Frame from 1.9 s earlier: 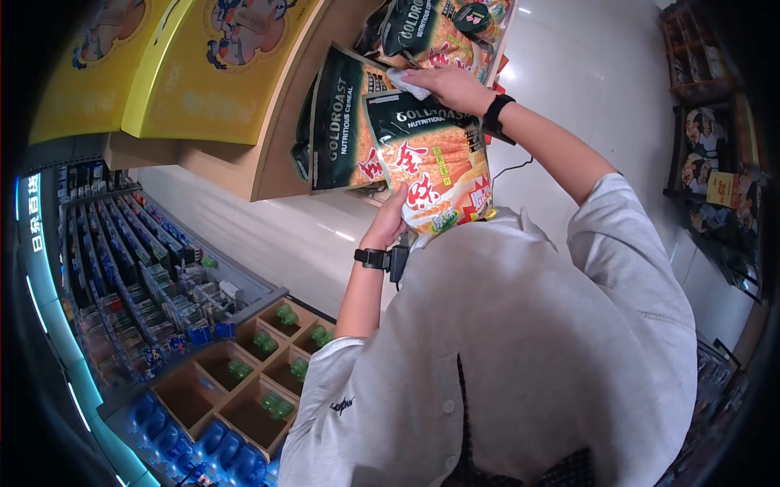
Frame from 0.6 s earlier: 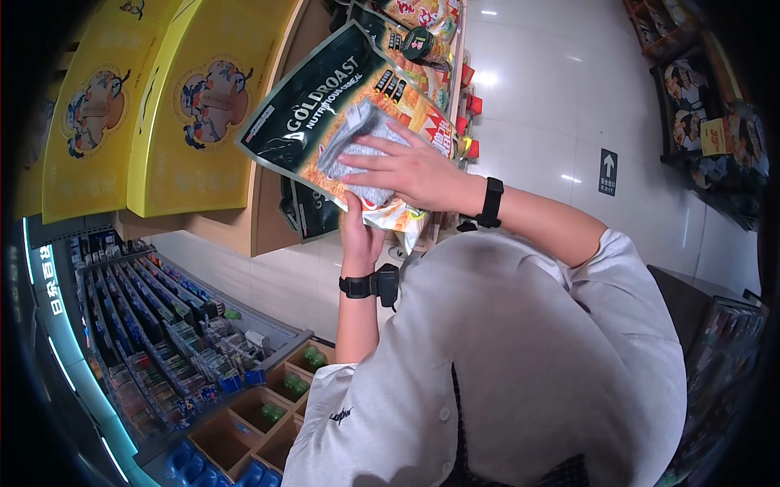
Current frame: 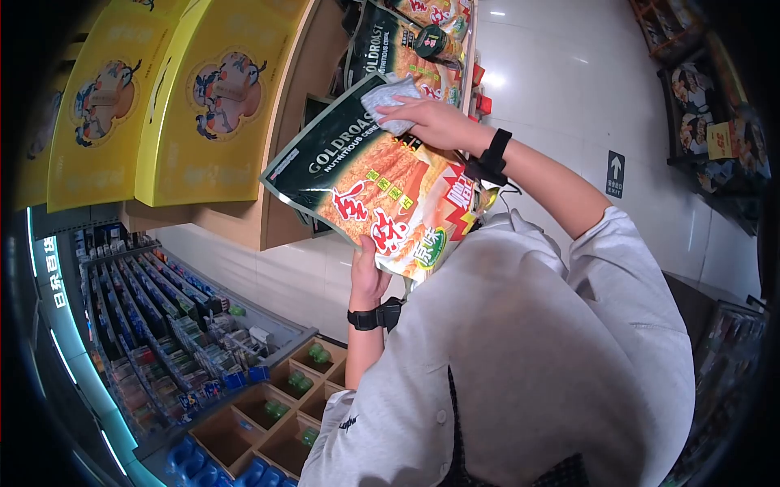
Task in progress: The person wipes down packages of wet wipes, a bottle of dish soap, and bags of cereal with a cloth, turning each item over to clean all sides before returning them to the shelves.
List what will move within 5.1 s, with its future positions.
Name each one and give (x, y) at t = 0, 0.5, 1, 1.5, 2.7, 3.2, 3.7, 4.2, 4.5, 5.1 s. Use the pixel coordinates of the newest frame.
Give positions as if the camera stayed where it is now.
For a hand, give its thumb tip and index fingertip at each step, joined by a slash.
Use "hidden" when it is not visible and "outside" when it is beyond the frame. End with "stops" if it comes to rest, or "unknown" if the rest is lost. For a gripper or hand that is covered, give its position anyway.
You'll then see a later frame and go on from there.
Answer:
green and orange Goldroast cereal bag: (380, 179) (354, 163) (377, 121) (338, 114) (433, 133) (429, 173) (426, 178) (419, 177) stops
light blue-grey cleaning cloth: (392, 105) (459, 150) (459, 118) (450, 87) hidden (488, 166) (472, 145) (408, 148) (424, 143) (414, 138)
left hand: (360, 233)/(378, 212) (326, 219)/(351, 194) (333, 172)/(358, 147) (334, 178)/(356, 147) (412, 208)/(412, 188) (431, 219)/(423, 210) (407, 192)/(407, 189) (401, 201)/(409, 195) (386, 185)/(392, 178) (372, 192)/(396, 177)
right hand: (415, 131)/(381, 123) (479, 188)/(442, 172) (468, 172)/(431, 151) (457, 125)/(432, 83) (499, 86)/(482, 90) (482, 155)/(474, 149) (468, 159)/(463, 144) (425, 174)/(398, 162) (438, 167)/(410, 151) (427, 163)/(400, 148)

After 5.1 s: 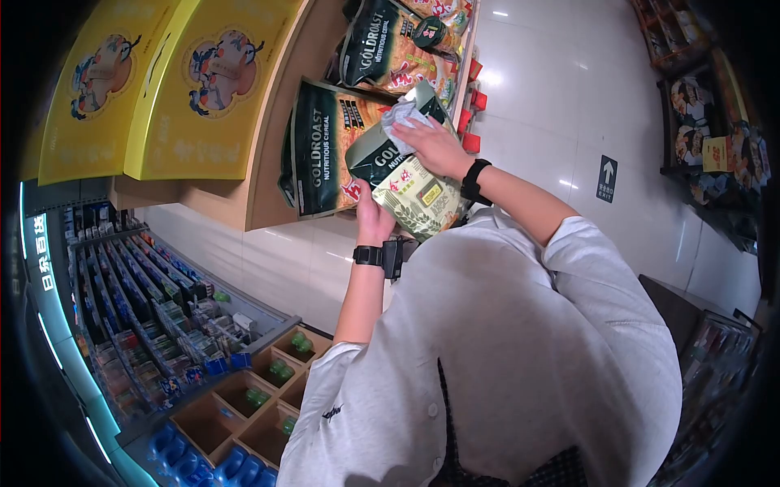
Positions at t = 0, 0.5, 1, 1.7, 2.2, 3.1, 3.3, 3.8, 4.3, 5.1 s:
light blue-grey cleaning cloth: (405, 125) (399, 124) (367, 163) (403, 134) (404, 139) (383, 159) (419, 128) (419, 131) (424, 133) (445, 127)
left hand: (360, 177)/(385, 164) (353, 182)/(379, 168) (357, 181)/(372, 167) (352, 177)/(374, 163) (349, 178)/(373, 164) (351, 167)/(370, 156) (347, 169)/(367, 157) (347, 171)/(368, 159) (349, 170)/(371, 160) (415, 119)/(405, 101)
right hand: (416, 151)/(391, 135) (421, 147)/(397, 132) (387, 196)/(361, 177) (413, 161)/(394, 128) (416, 179)/(393, 150) (398, 182)/(372, 154) (430, 157)/(405, 133) (435, 154)/(410, 132) (437, 148)/(424, 127) (444, 147)/(446, 121)

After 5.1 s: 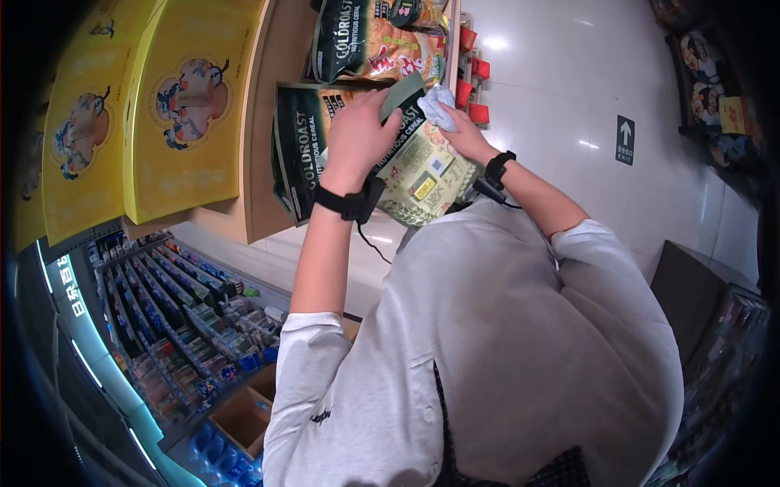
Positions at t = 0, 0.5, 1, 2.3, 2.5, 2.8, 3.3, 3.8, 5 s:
green and orange Goldroast cereal bag: (408, 156) (421, 154) (426, 149) (422, 164) (407, 171) (413, 178) (429, 180) (423, 192) (433, 208)
light blue-grey cleaning cloth: (438, 107) (459, 108) (447, 118) (471, 142) (475, 152) (488, 164) (508, 225) (502, 238) (387, 246)
left hand: (393, 110)/(381, 91) (418, 89)/(404, 87) (411, 78)/(416, 84) (384, 119)/(381, 107) (381, 232)/(387, 234) (432, 249)/(427, 237) (402, 242)/(407, 229) (417, 236)/(427, 224) (418, 235)/(424, 228)
right hand: (440, 128)/(438, 101) (457, 117)/(452, 106) (464, 137)/(446, 117) (457, 150)/(457, 150) (463, 156)/(464, 158) (471, 164)/(471, 170) (485, 192)/(480, 197) (490, 223)/(495, 220) (409, 253)/(385, 247)

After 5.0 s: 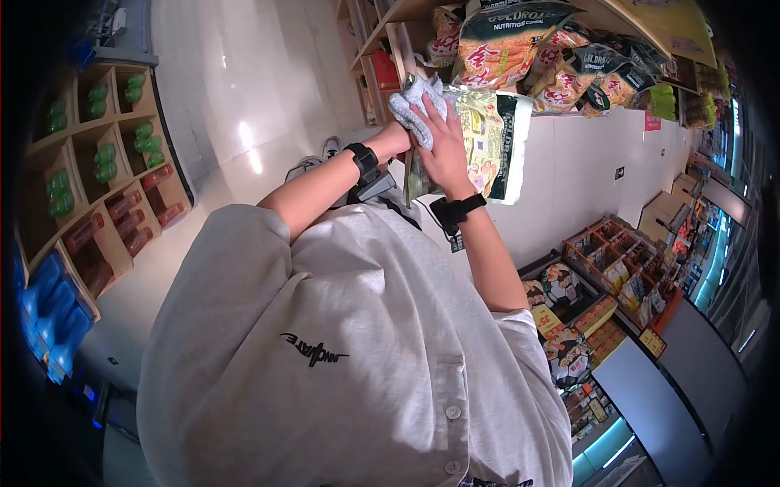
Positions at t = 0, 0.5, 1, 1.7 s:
light blue-grey cleaning cloth: (419, 108) (460, 110) (430, 173) (456, 121)
left hand: (430, 133)/(428, 134) (421, 105)/(424, 124) (409, 105)/(422, 121) (417, 107)/(430, 123)
right hand: (421, 136)/(420, 106) (438, 131)/(453, 96) (429, 211)/(409, 183) (435, 140)/(447, 106)

